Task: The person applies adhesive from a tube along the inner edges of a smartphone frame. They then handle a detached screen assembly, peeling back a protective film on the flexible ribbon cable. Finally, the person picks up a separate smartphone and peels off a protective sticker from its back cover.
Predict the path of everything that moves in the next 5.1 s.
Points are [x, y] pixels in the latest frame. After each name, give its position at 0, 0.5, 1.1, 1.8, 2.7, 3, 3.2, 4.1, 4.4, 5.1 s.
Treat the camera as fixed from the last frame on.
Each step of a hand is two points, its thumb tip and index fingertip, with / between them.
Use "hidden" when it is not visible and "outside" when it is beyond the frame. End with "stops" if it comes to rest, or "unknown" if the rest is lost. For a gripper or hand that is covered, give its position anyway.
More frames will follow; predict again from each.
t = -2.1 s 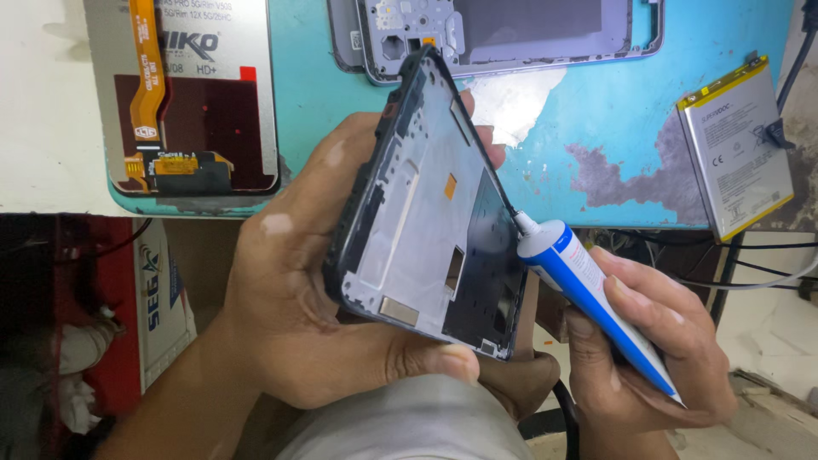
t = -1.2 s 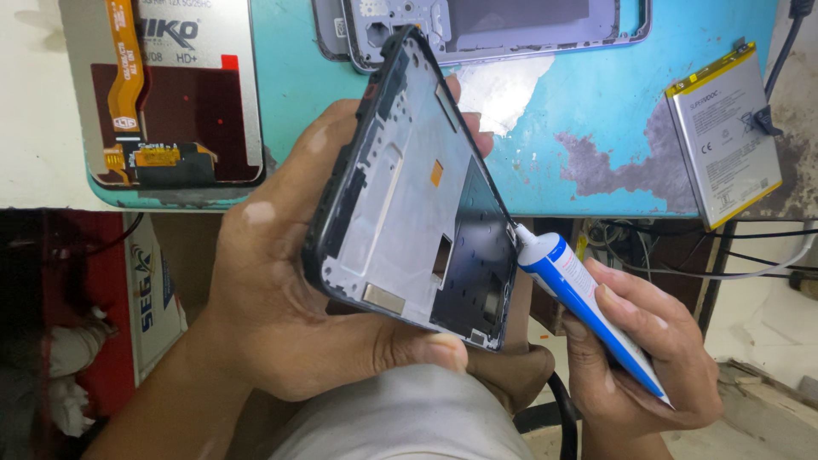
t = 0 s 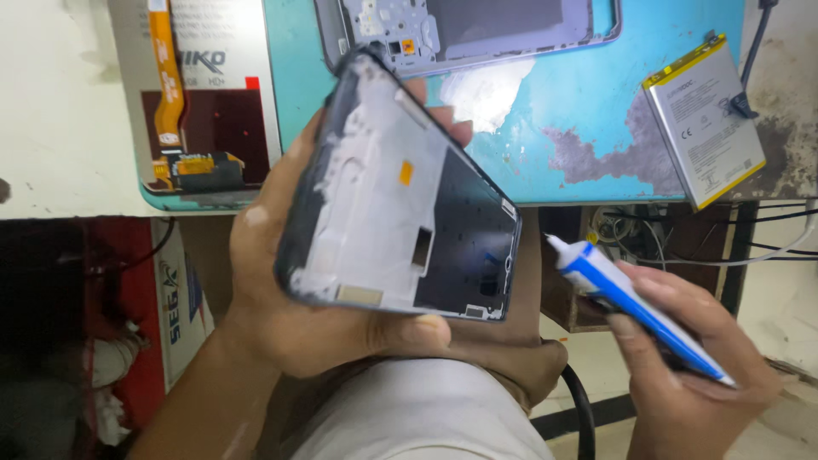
black and silver smartphone frame: [404, 211] [351, 282] [342, 285] [338, 280] [338, 285] stops
blue and white adhesive tube: [635, 305] [677, 286] [591, 249] [564, 232] [557, 236] [560, 236] [560, 236] [556, 234] [564, 235] [566, 239]
left hand: [419, 363]/[387, 116] [430, 347]/[287, 218] [380, 380]/[264, 261] [256, 351]/[240, 273] [372, 368]/[248, 265] [378, 362]/[252, 261] [381, 361]/[253, 261] [364, 370]/[266, 266] [383, 360]/[255, 269] [380, 364]/[266, 260]
right hand: [624, 311]/[655, 290] [731, 321]/[722, 306] [569, 262]/[620, 231] [534, 242]/[583, 217] [533, 245]/[579, 224] [541, 245]/[588, 221] [540, 249]/[588, 222] [539, 241]/[584, 218] [545, 240]/[591, 218] [551, 241]/[592, 224]

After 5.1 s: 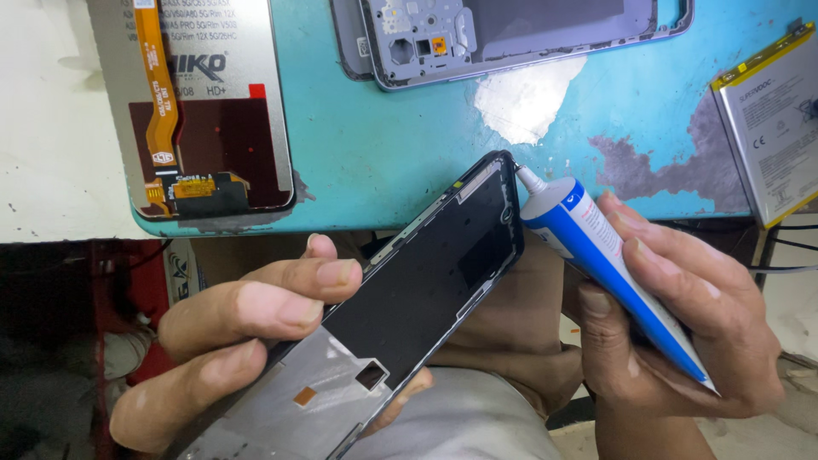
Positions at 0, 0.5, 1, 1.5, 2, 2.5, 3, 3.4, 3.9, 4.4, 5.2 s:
black and silver smartphone frame: [358, 333] [352, 328] [347, 321] [348, 316] [340, 316] [335, 317] [356, 332] [407, 374] [351, 285] [392, 307] [506, 367]
blue and white adhesive tube: [608, 268] [609, 278] [613, 283] [615, 287] [614, 299] [611, 314] [602, 345] [611, 367] [720, 352] [646, 323] [680, 338]
left hand: [403, 409]/[279, 316] [395, 408]/[268, 310] [395, 412]/[254, 309] [382, 410]/[259, 302] [392, 401]/[246, 297] [376, 379]/[306, 259] [313, 421]/[267, 330] [412, 439]/[317, 398] [417, 353]/[236, 284] outside/[287, 278] outside/[509, 286]
right hand: [592, 271]/[639, 252] [592, 276]/[635, 256] [594, 283]/[634, 261] [594, 284]/[633, 267] [593, 291]/[631, 277] [595, 306]/[633, 289] [574, 337]/[610, 317] [592, 376]/[601, 315] [789, 390]/[751, 343] [712, 343]/[686, 307] [732, 355]/[723, 337]

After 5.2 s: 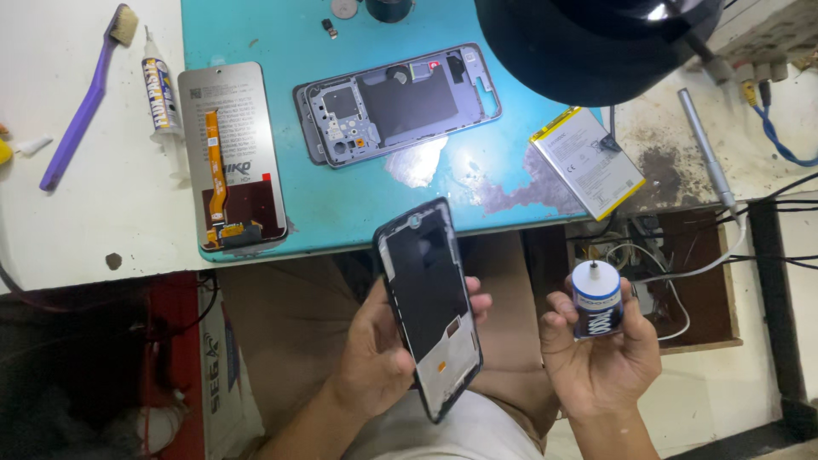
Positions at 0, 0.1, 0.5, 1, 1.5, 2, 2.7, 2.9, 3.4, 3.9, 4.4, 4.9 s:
black and silver smartphone frame: [429, 307] [408, 293] [402, 288] [388, 276] [384, 274] [389, 274] [387, 275] [387, 276] [387, 273] [383, 269] [390, 271] [379, 266]
blue and white adhesive tube: [597, 300] [597, 301] [567, 288] [504, 258] [468, 240] [463, 240] [466, 237] [461, 236] [456, 245] [454, 254] [474, 276] [486, 293]
left hand: [404, 350]/[437, 264] [399, 348]/[417, 253] [392, 345]/[419, 251] [377, 333]/[413, 233] [369, 332]/[418, 252] [374, 331]/[418, 258] [374, 335]/[416, 259] [381, 342]/[415, 266] [390, 345]/[412, 269] [385, 337]/[409, 261] [396, 343]/[410, 271] [381, 329]/[399, 238]
right hand: [637, 306]/[623, 292] [638, 307]/[620, 293] [619, 303]/[603, 286] [484, 268]/[517, 242] [453, 252]/[474, 218] [452, 254]/[465, 217] [455, 241]/[474, 215] [450, 244]/[464, 220] [452, 257]/[458, 221] [452, 267]/[453, 223] [470, 281]/[477, 250] [483, 295]/[489, 267]

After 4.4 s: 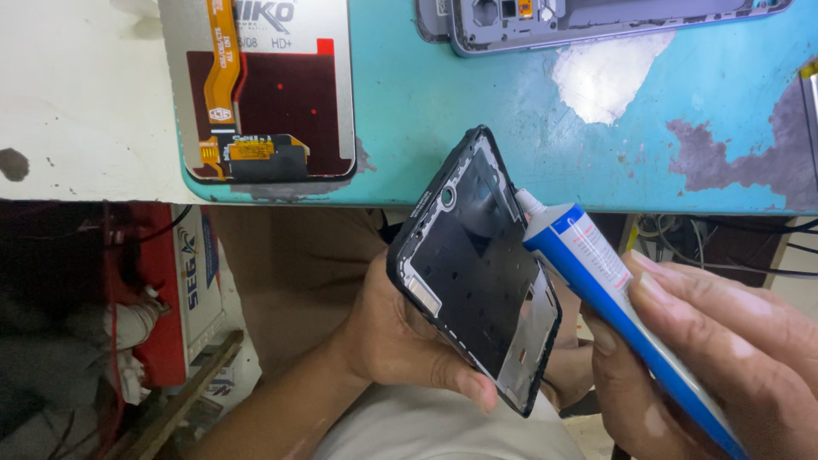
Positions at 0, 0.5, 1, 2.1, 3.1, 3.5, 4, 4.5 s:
black and silver smartphone frame: [476, 271] [470, 269] [466, 268] [468, 266] [381, 328] [412, 261] [424, 247] [431, 253]
blue and white adhesive tube: [621, 322] [622, 344] [624, 365] [633, 403] [801, 359] [751, 307] [712, 295] [667, 255]
left hand: [479, 399]/[499, 272] [482, 404]/[494, 217] [481, 407]/[496, 214] [486, 407]/[488, 201] [479, 426]/[388, 224] [482, 319]/[354, 198] [495, 311]/[373, 190] [488, 320]/[364, 203]
right hand: [599, 318]/[652, 291] [606, 337]/[649, 313] [601, 362]/[641, 339] [619, 417]/[649, 377] outside [802, 355]/[799, 329] [702, 319]/[761, 301] [649, 268]/[703, 248]

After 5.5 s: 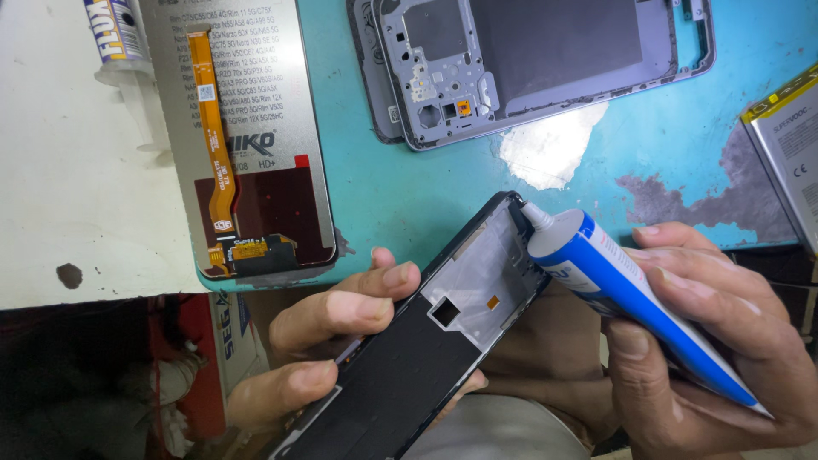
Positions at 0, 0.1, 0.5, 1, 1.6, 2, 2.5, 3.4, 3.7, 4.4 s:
black and silver smartphone frame: [409, 350] [408, 351] [406, 349] [407, 348] [392, 345] [396, 355] [380, 396] [522, 380] [534, 386] [528, 378]
blue and white adhesive tube: [633, 303] [632, 302] [629, 303] [628, 299] [814, 320] outside outside outside outside outside
left hand: [474, 383]/[333, 345] [473, 380]/[331, 344] [472, 380]/[331, 345] [472, 388]/[332, 343] [471, 404]/[324, 337] [493, 403]/[347, 320] [493, 457]/[387, 285] [455, 416]/[556, 318] [467, 419]/[565, 327] [462, 408]/[560, 318]
right hand: [622, 316]/[672, 301] [624, 318]/[672, 302] [620, 315]/[667, 303] [621, 318]/[668, 303] outside outside outside outside outside outside

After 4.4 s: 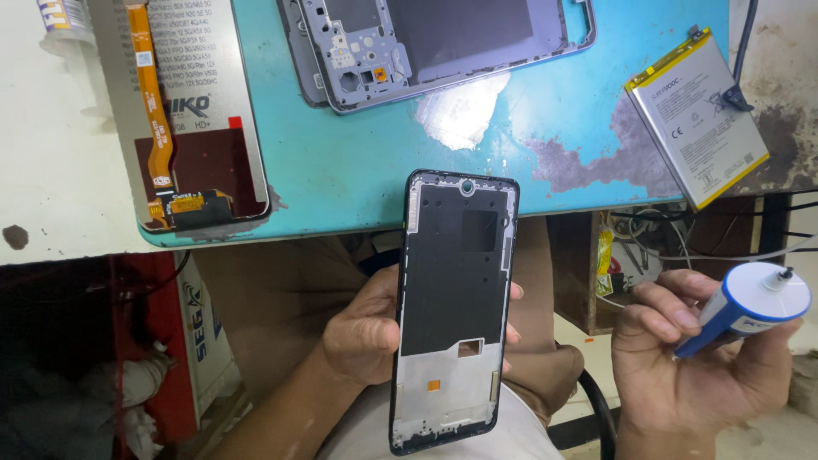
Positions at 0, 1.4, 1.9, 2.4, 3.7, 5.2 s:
blue and white adhesive tube: [739, 309] [602, 295] [605, 296] [600, 293] [589, 293] [557, 303]
left hand: [391, 332]/[486, 261] [425, 380]/[488, 278] [421, 378]/[484, 277] [420, 378]/[488, 277] [421, 371]/[481, 276] [420, 369]/[474, 282]
right hand: [790, 334]/[733, 319] [590, 303]/[621, 292] [597, 300]/[622, 294] [591, 292]/[619, 293] [580, 295]/[614, 287] [548, 309]/[576, 276]

